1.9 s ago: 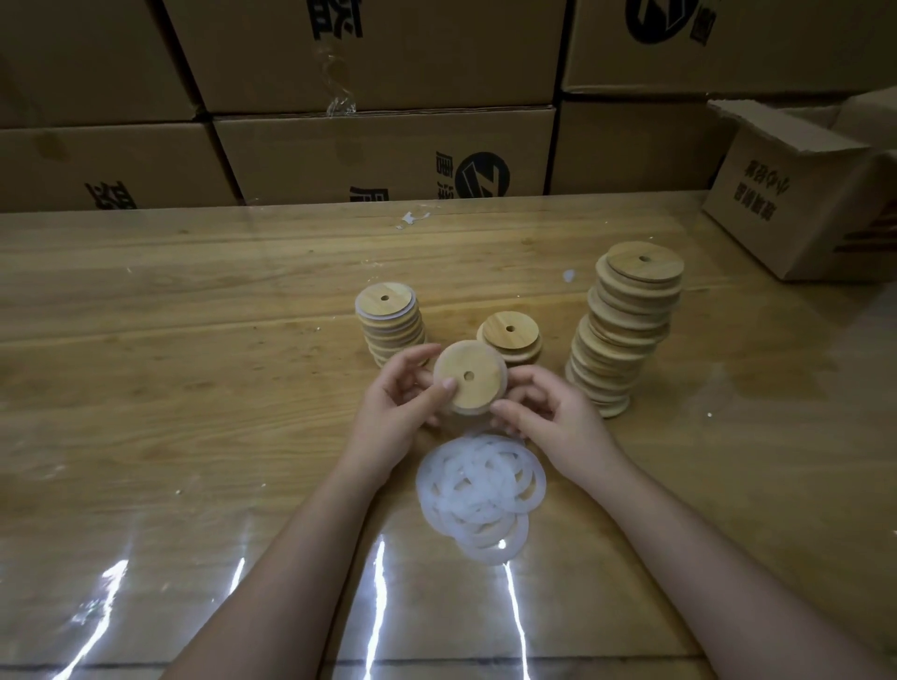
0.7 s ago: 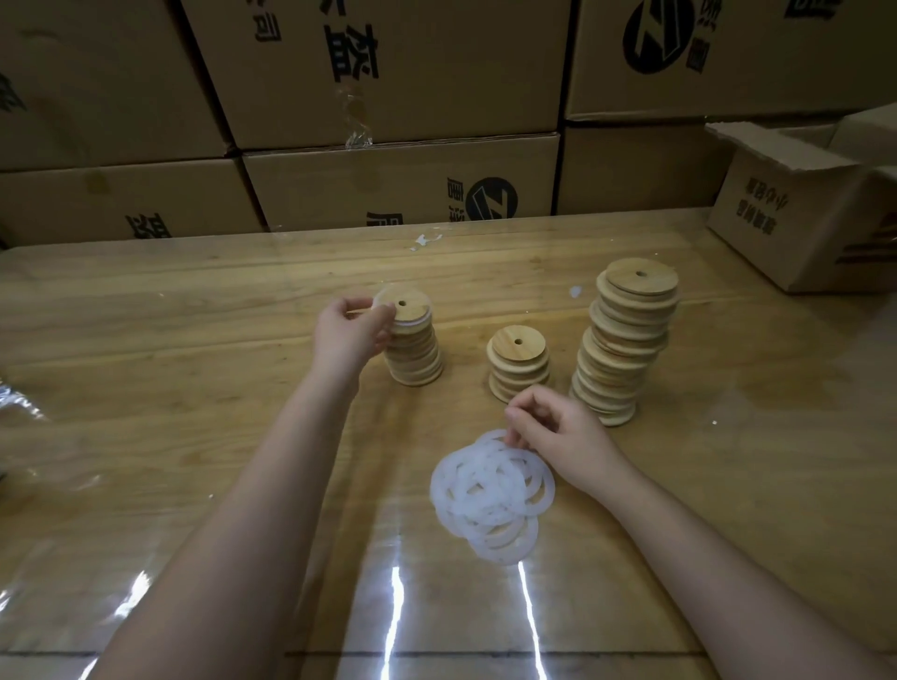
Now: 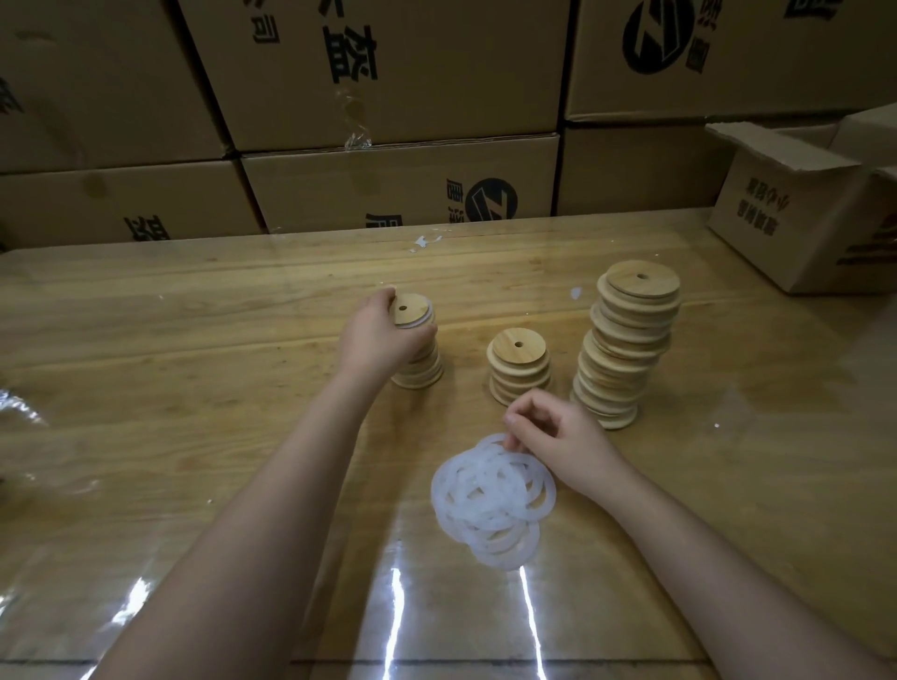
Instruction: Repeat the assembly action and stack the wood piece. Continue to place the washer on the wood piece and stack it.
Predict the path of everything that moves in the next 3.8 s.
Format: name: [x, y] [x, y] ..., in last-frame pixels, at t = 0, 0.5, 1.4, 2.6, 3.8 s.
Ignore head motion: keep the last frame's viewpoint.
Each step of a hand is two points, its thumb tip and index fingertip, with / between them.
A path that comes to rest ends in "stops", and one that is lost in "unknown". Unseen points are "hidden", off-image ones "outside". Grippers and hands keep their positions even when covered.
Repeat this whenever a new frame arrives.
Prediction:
round wooden lid: [519, 346] [519, 346] [526, 340] [469, 375] [488, 399]
translucent white washer: hidden hidden hidden [499, 459] [497, 417]
left hand: [432, 321]/[388, 283] [417, 305]/[380, 274] [519, 320]/[486, 339] [456, 381]/[448, 375] [485, 408]/[482, 382]
right hand: [506, 419]/[505, 427] [506, 423]/[503, 427] [498, 437]/[498, 428] [498, 458]/[494, 455] [514, 405]/[520, 406]

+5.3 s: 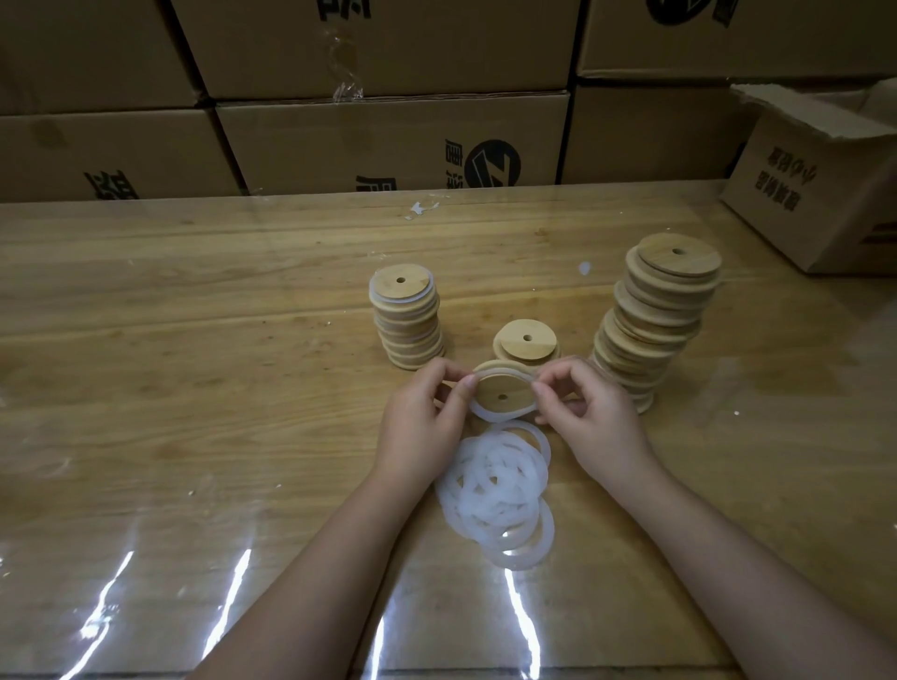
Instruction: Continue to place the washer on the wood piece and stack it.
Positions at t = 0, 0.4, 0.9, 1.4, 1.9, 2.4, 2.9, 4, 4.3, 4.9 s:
left hand: [472, 376]/[472, 382] [473, 379]/[472, 382] [488, 384]/[491, 367] [480, 375]/[484, 362] [501, 387]/[502, 360] [490, 380]/[496, 361] [486, 378]/[491, 358] [497, 387]/[496, 366] [493, 388]/[494, 369] [500, 394]/[500, 371]
right hand: [536, 387]/[534, 389] [533, 393]/[535, 392] [527, 395]/[527, 392] [524, 402]/[526, 399] [529, 397]/[531, 393] [529, 399]/[528, 394] [524, 405]/[529, 405] [532, 397]/[533, 393] [528, 402]/[530, 400] [533, 397]/[534, 396]

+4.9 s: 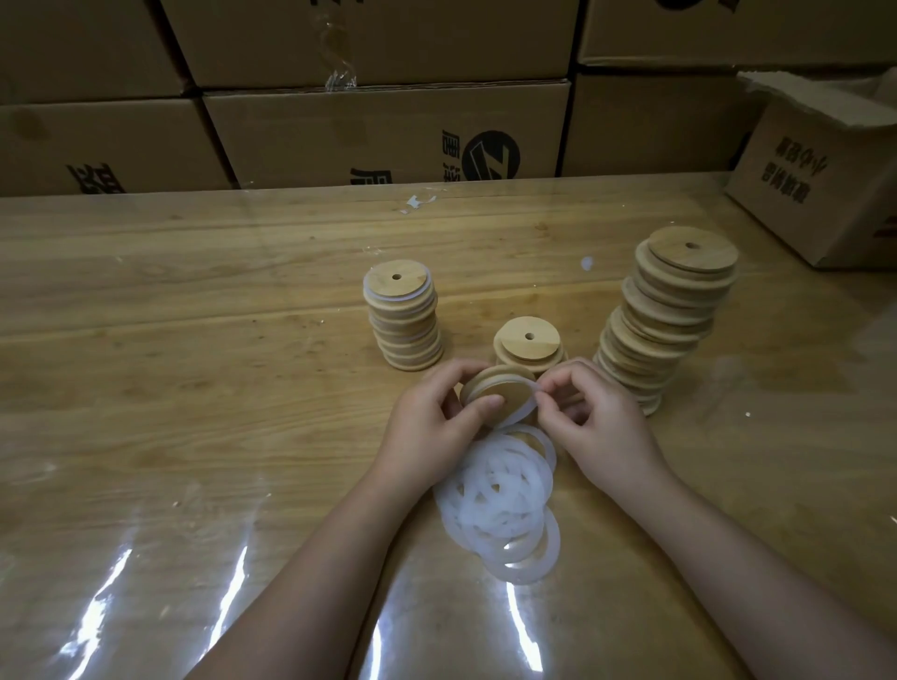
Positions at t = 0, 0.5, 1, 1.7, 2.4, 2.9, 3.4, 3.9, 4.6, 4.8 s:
left hand: [502, 397]/[502, 373] [494, 394]/[501, 369] [499, 399]/[500, 378] [504, 395]/[507, 371] [499, 397]/[500, 371] [498, 399]/[504, 369] [501, 397]/[502, 370] [494, 395]/[494, 372] [487, 389]/[489, 381] [471, 376]/[483, 371]

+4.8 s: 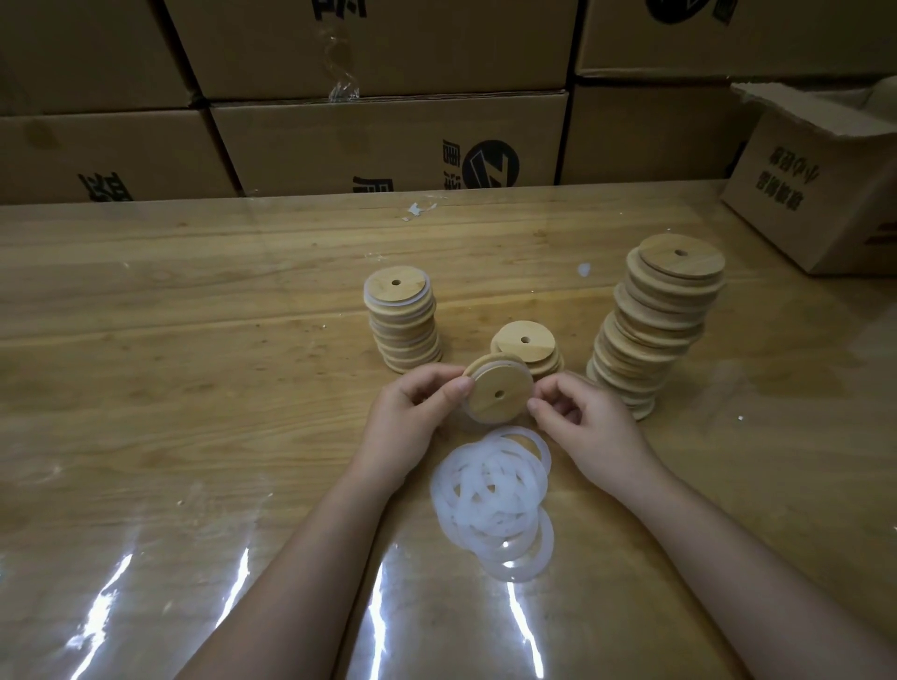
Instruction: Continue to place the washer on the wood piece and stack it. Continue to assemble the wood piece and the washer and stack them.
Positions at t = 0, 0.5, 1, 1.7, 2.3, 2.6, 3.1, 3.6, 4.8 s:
round wooden lid: [498, 390] [495, 385] [426, 283] [399, 267] stops
translucent white washer: [498, 394] [494, 389] [422, 289] [397, 273] stops
round wooden lid: [524, 341] [524, 341] [524, 341] [524, 341] [524, 341] [525, 342] [522, 339] [489, 373] [510, 391]
translucent white washer: hidden hidden hidden hidden hidden hidden hidden [510, 452] [512, 406]
left hand: [468, 379]/[479, 374] [467, 375]/[480, 363] [389, 282]/[395, 274] [381, 249]/[370, 239] [478, 273]/[472, 254] [531, 321]/[482, 319] [522, 325]/[497, 339] [472, 369]/[470, 365] [494, 394]/[484, 389]
right hand: [529, 402]/[527, 407] [528, 399]/[527, 402] [527, 398]/[527, 408] [526, 400]/[529, 411] [522, 407]/[522, 413] [500, 453]/[491, 434] [500, 452]/[501, 442] [510, 429]/[505, 422] [531, 392]/[536, 393]

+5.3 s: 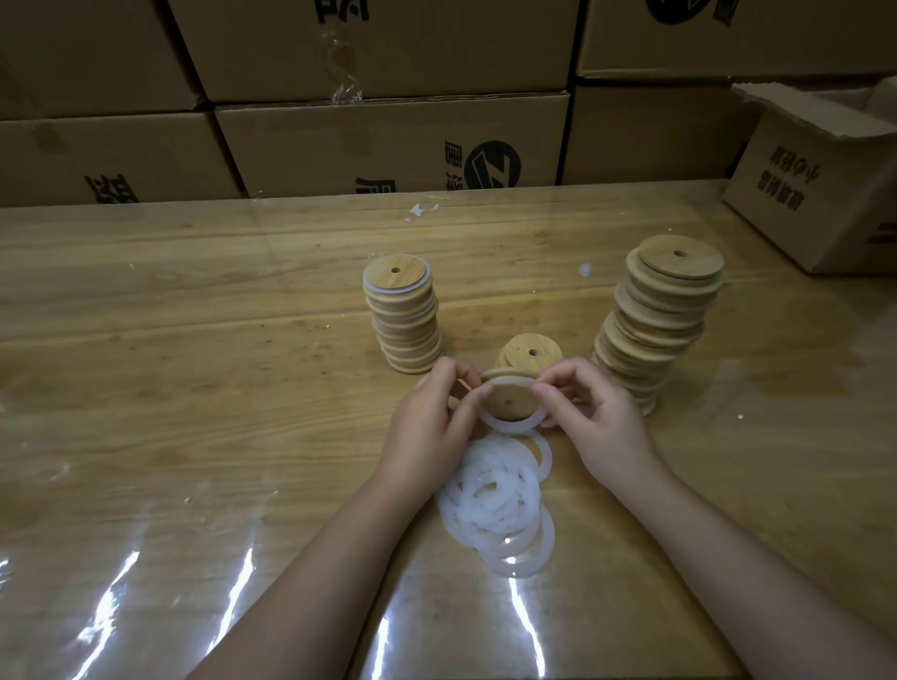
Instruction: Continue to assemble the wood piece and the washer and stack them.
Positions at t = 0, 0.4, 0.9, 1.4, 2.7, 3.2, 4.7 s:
left hand: [488, 385]/[481, 392] [482, 385]/[479, 389] [476, 379]/[475, 389] [467, 379]/[469, 384] [476, 379]/[476, 377] [488, 386]/[494, 365] [493, 386]/[496, 366]
right hand: [533, 386]/[535, 389] [533, 386]/[538, 389] [534, 388]/[535, 391] [532, 390]/[535, 395] [529, 401]/[529, 398] [531, 399]/[530, 397] [527, 408]/[528, 404]

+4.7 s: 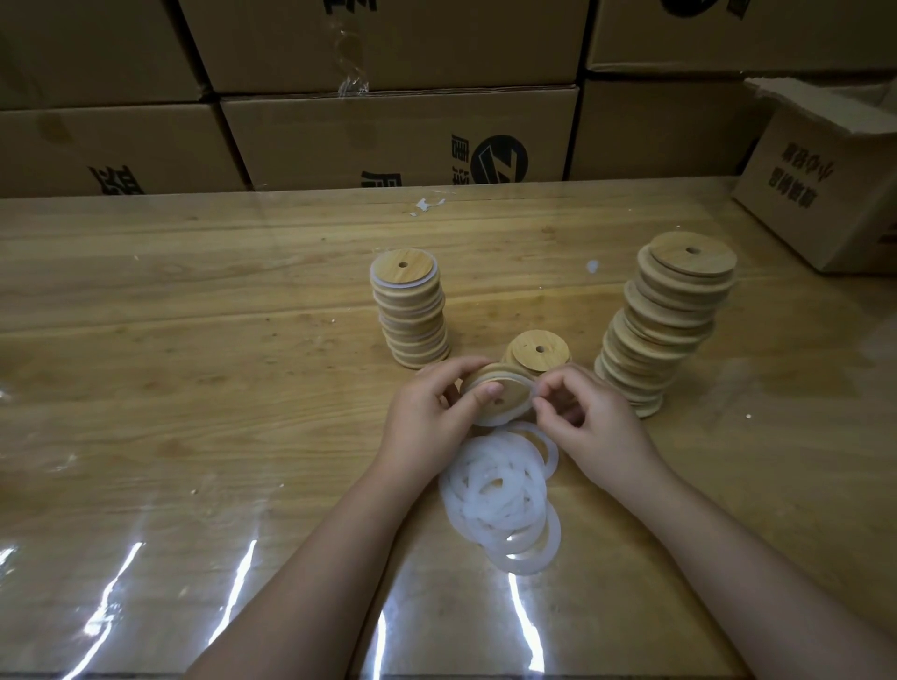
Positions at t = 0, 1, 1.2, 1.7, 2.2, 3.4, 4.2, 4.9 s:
left hand: [500, 382]/[503, 362] [494, 384]/[495, 363] [496, 383]/[494, 364] [507, 393]/[509, 367] [499, 390]/[501, 364] [495, 383]/[503, 360] [492, 389]/[495, 356] [485, 393]/[487, 371]
right hand: [534, 404]/[534, 401] [534, 408]/[537, 405] [533, 403]/[538, 400] [543, 392]/[542, 391] [540, 394]/[541, 393] [541, 400]/[542, 400] [544, 388]/[543, 392] [546, 387]/[543, 381]

